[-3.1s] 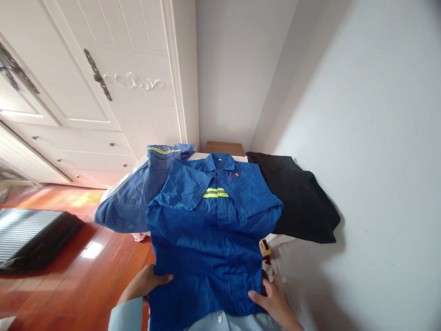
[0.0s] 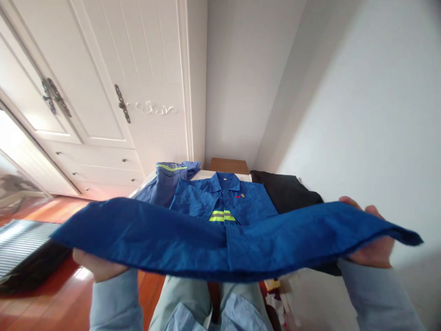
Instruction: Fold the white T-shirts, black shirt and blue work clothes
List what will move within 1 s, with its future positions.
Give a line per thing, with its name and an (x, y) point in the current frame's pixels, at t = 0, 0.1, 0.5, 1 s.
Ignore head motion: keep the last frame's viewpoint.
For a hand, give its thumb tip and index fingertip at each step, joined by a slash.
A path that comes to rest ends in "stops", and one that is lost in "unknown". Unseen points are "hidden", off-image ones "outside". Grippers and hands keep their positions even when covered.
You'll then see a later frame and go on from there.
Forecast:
bright blue work shirt: (226, 232) (222, 207) (229, 205) (228, 206)
right hand: (361, 204)/(341, 200) (338, 180)/(328, 176) (273, 186)/(272, 182) (271, 181)/(274, 178)

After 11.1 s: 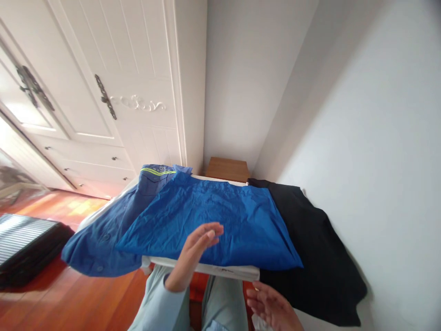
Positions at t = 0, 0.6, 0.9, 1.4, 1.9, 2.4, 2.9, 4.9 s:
bright blue work shirt: (216, 219) (204, 219) (205, 220) (211, 220) (210, 221) (212, 223) (208, 219) (286, 235)
left hand: (212, 229)/(220, 225) (191, 260)/(197, 260) (192, 262)/(195, 255) (177, 241)/(181, 234) (163, 246)/(163, 242) (153, 227)/(155, 222) (153, 214)/(148, 210) (264, 189)/(260, 183)
right hand: (264, 289)/(250, 284) (293, 255)/(296, 260) (309, 248)/(306, 251) (242, 280)/(228, 278) (319, 242)/(289, 232) (281, 194)/(267, 209) (256, 198)/(253, 194) (356, 252)/(365, 247)

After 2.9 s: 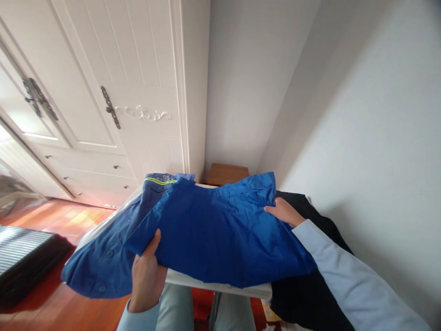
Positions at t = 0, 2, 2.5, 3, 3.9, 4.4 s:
bright blue work shirt: (219, 234) (298, 244) (305, 254) stops
slate blue work shirt with reflective stripe and white lettering: (114, 244) (114, 244) (114, 244) (129, 234) (133, 267) (127, 268)
left hand: (162, 229)/(156, 225) (270, 198)/(265, 191) (251, 199)/(246, 191) (160, 211)/(152, 201) (172, 237)/(173, 236) (168, 239)/(164, 231)
right hand: (265, 210)/(262, 205) (375, 269)/(383, 263) (302, 230)/(303, 222) (302, 229)/(304, 224) (188, 214)/(194, 199) (186, 188)/(184, 188)

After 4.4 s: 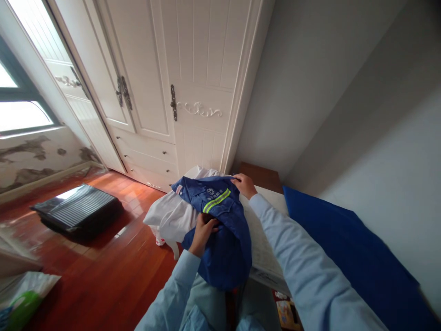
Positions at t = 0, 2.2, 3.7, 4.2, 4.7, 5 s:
slate blue work shirt with reflective stripe and white lettering: (222, 228) (255, 239) (258, 238) (256, 251) (254, 238) (254, 238)
left hand: (217, 218)/(212, 212) (212, 189)/(205, 185) (257, 218)/(251, 206) stops
right hand: (233, 179)/(231, 179) (332, 229)/(350, 239) (330, 322)/(325, 298) outside outside (357, 318)/(338, 305)

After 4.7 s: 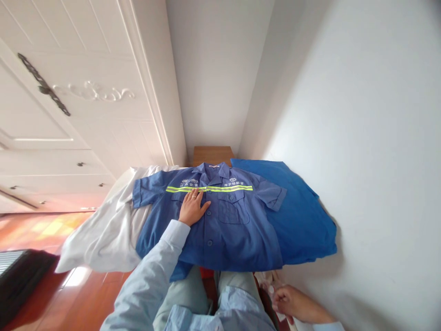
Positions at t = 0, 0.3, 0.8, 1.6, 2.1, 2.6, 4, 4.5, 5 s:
right hand: (270, 310)/(278, 315) (286, 246)/(277, 241) (275, 186)/(280, 184) (278, 178)/(282, 177) (277, 179)/(281, 172) (241, 186)/(241, 172) (231, 190)/(231, 182) stops

